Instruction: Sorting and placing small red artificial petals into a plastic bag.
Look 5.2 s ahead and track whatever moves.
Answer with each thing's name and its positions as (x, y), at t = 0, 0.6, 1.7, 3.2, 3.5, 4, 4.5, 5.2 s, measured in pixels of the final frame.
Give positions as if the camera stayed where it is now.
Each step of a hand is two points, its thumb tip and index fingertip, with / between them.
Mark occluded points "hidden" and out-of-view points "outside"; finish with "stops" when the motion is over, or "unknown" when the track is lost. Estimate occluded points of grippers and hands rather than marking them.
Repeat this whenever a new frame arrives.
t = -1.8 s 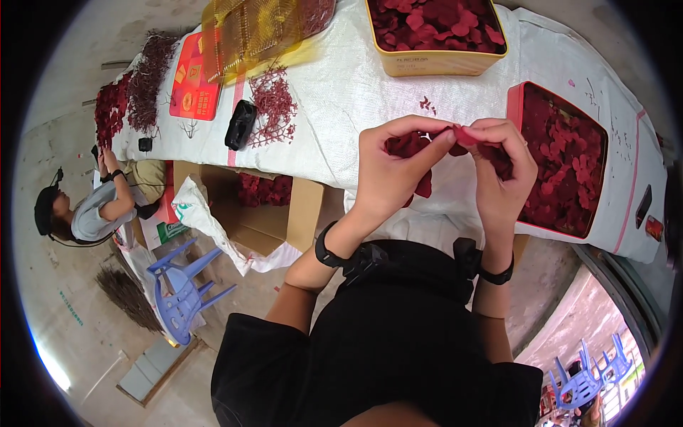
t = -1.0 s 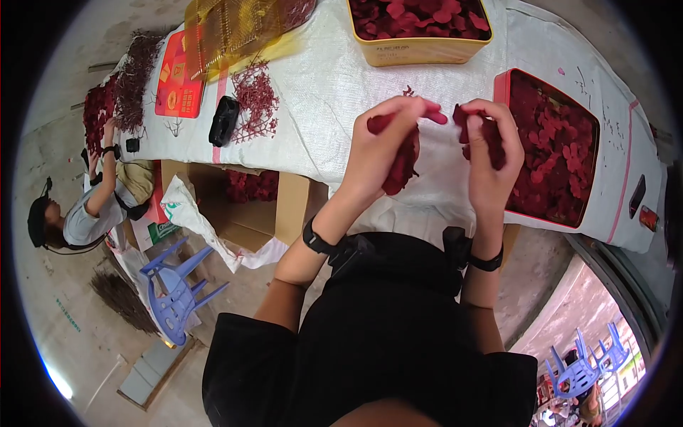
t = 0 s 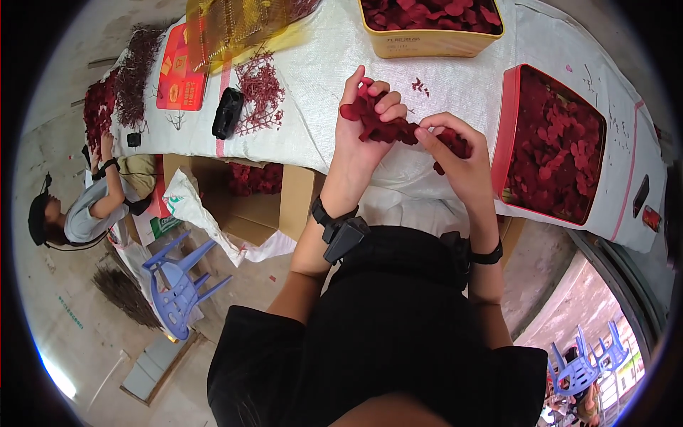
bunch of red fabric petals: (374, 120) (374, 129) (374, 121) (425, 108) (408, 123) (383, 101) (381, 127) (376, 116)
bunch of red fabric flowers: (452, 146) (471, 145) (463, 125) (504, 114) (491, 122) (454, 142) (483, 130) (450, 86)
left hand: (360, 69)/(364, 85) (395, 87)/(401, 100) (408, 101)/(407, 98) (460, 96)/(458, 92) (435, 94)/(441, 98) (395, 64)/(408, 74) (412, 95)/(416, 107) (404, 89)/(406, 93)
right hand: (417, 135)/(419, 133) (443, 124)/(437, 127) (440, 105)/(437, 103) (469, 97)/(488, 94) (467, 105)/(478, 103) (422, 130)/(426, 121) (450, 118)/(452, 114) (440, 83)/(444, 74)

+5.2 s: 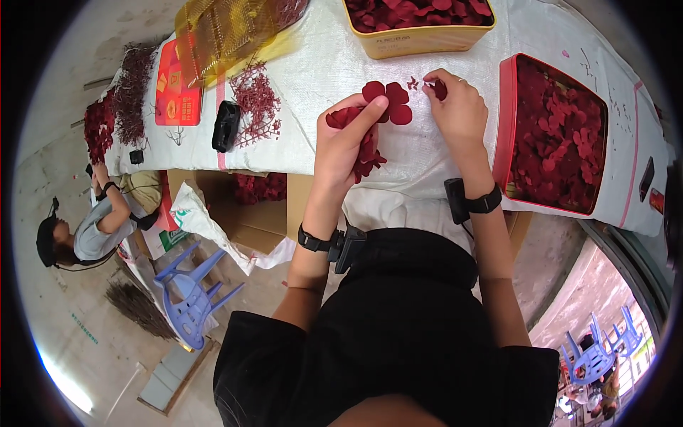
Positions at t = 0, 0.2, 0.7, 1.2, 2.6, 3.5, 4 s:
bunch of red fabric petals: (357, 137) (363, 139) (383, 135) (391, 145) (364, 145) (329, 121) (358, 143)
bunch of red fabric flowers: (439, 91) (444, 96) (499, 145) (499, 154) (458, 139) stops
left hand: (384, 105)/(388, 108) (389, 106)/(395, 109) (429, 112)/(425, 104) (435, 129)/(431, 117) (357, 90)/(373, 105) (315, 76)/(332, 88) (391, 127)/(395, 124)
right hand: (427, 88)/(431, 79) (430, 90)/(435, 85) (455, 127)/(462, 116) (457, 134)/(465, 124) (436, 114)/(445, 115) (414, 127)/(414, 126) (421, 125)/(423, 123)

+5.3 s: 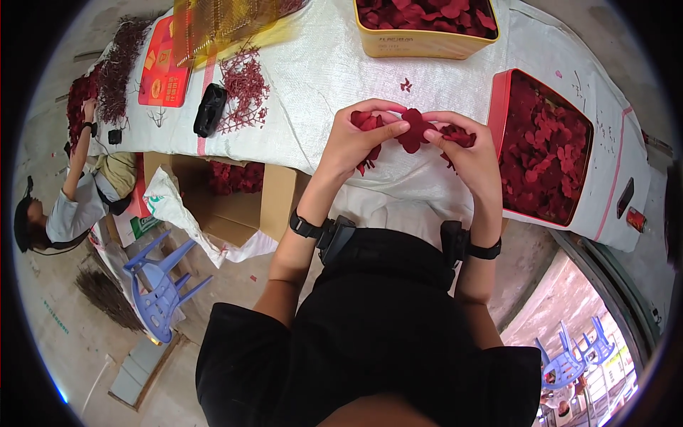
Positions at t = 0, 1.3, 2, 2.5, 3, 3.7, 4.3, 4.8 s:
bunch of red fabric petals: (367, 132) (362, 131) (394, 151) (420, 147) (441, 129) (461, 111) (474, 95) (527, 132)
bunch of red fabric flowers: (457, 139) (429, 90) (483, 148) (513, 161) (529, 150) (551, 133) (550, 120) (584, 160)
left hand: (407, 124)/(405, 111) (389, 129)/(382, 120) (427, 123)/(433, 118) (457, 120)/(457, 123) (482, 112)/(476, 107) (508, 111)/(504, 99) (504, 101)/(512, 88) (545, 122)/(567, 110)
right hand: (427, 132)/(425, 115) (413, 86)/(418, 84) (453, 128)/(451, 122) (488, 140)/(487, 133) (501, 126)/(504, 119) (526, 107)/(528, 99) (518, 103)/(527, 95) (550, 136)/(576, 130)

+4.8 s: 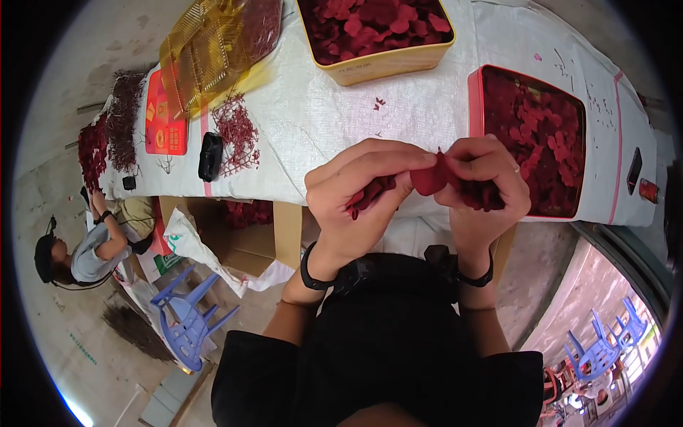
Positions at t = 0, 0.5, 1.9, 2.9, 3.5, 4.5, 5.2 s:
bunch of red fabric petals: (369, 196) (353, 239) (335, 287) (320, 205) (334, 186) (321, 204) (331, 194)
bunch of red fabric flowers: (478, 194) (459, 226) (433, 298) (435, 215) (361, 138) (391, 199) (405, 185)
red four-petal fabric flower: hidden (370, 175) (370, 175) (370, 175) (350, 182) (360, 184) (374, 177)
left hand: (406, 173)/(421, 156) (392, 203)/(399, 192) (387, 263)/(393, 254) (352, 198)/(351, 188) (349, 185)/(341, 171) (354, 192)/(354, 184) (361, 184)/(363, 174)
right hand: (434, 177)/(454, 166) (416, 194)/(427, 178) (393, 258)/(407, 259) (412, 205)/(425, 201) (359, 137)/(358, 131) (364, 189)/(368, 182) (377, 178)/(378, 169)

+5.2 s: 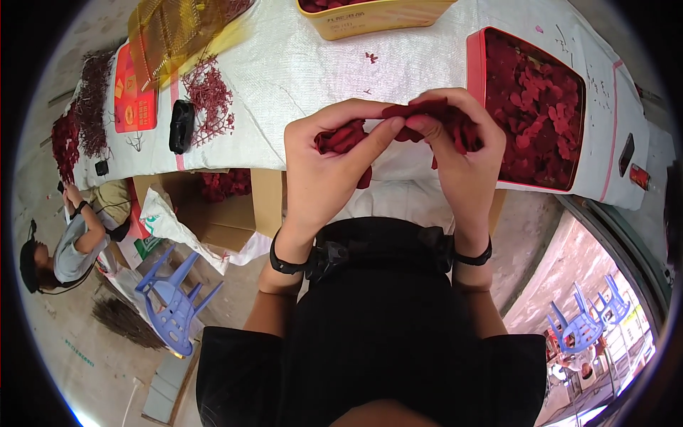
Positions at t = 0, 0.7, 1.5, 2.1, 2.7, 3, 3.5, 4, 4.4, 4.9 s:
bunch of red fabric petals: (344, 143) (491, 137) (288, 135) (272, 175) (240, 137) (227, 142) (326, 144) (342, 164) (341, 183) (301, 151)
bunch of red fabric flowers: (459, 130) (553, 154) (409, 154) (394, 212) (324, 55) (350, 53) (484, 132) (483, 146) (505, 185) (443, 166)
red four-petal fabric flower: (409, 118) (532, 129) hidden hidden hidden hidden hidden hidden hidden hidden
left hand: (392, 126)/(394, 112) (512, 120)/(513, 115) (244, 72)/(285, 80) (288, 109)/(299, 138) (262, 103)/(268, 104) (248, 102)/(257, 100) (383, 101)/(384, 99) (403, 130)/(404, 113) (414, 143)/(420, 124) (255, 73)/(335, 100)
right hand: (415, 118)/(420, 104) (542, 135)/(554, 126) (361, 150)/(365, 126) (359, 175)/(325, 171) (315, 55)/(320, 47) (314, 48)/(317, 40) (417, 111)/(416, 101) (427, 121)/(435, 102) (474, 133)/(468, 126) (410, 126)/(422, 127)

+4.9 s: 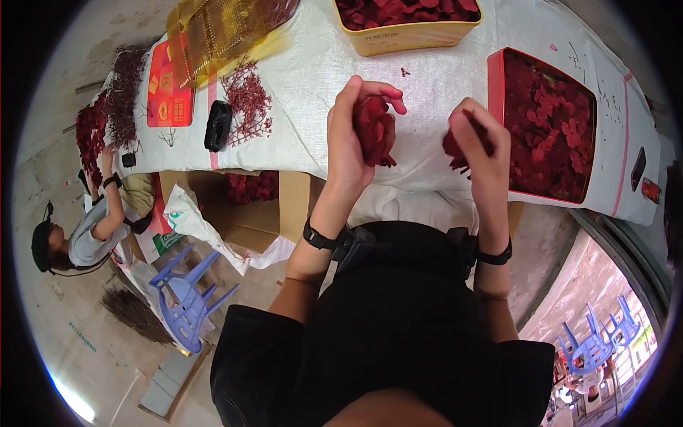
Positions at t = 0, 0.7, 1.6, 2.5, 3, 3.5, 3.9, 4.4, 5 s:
bunch of red fabric petals: (374, 130) (355, 134) (328, 130) (368, 137) (386, 136) (390, 150) (383, 145) (364, 134) (356, 123)
bunch of red fabric flowers: (463, 145) (454, 155) (406, 81) (453, 139) (464, 136) (475, 152) (465, 145) (422, 150) (450, 138)
left hand: (349, 76)/(397, 100) (350, 83)/(378, 107) (352, 104)/(352, 102) (404, 117)/(403, 110) (423, 123)/(425, 110) (430, 133)/(435, 117) (404, 114)/(418, 120) (340, 93)/(374, 115) (385, 101)/(386, 123)
right hand: (443, 120)/(450, 120) (414, 146)/(422, 144) (405, 81)/(402, 73) (422, 125)/(423, 113) (439, 122)/(444, 111) (456, 134)/(458, 120) (445, 131)/(454, 130) (387, 146)/(393, 143) (423, 115)/(428, 110)

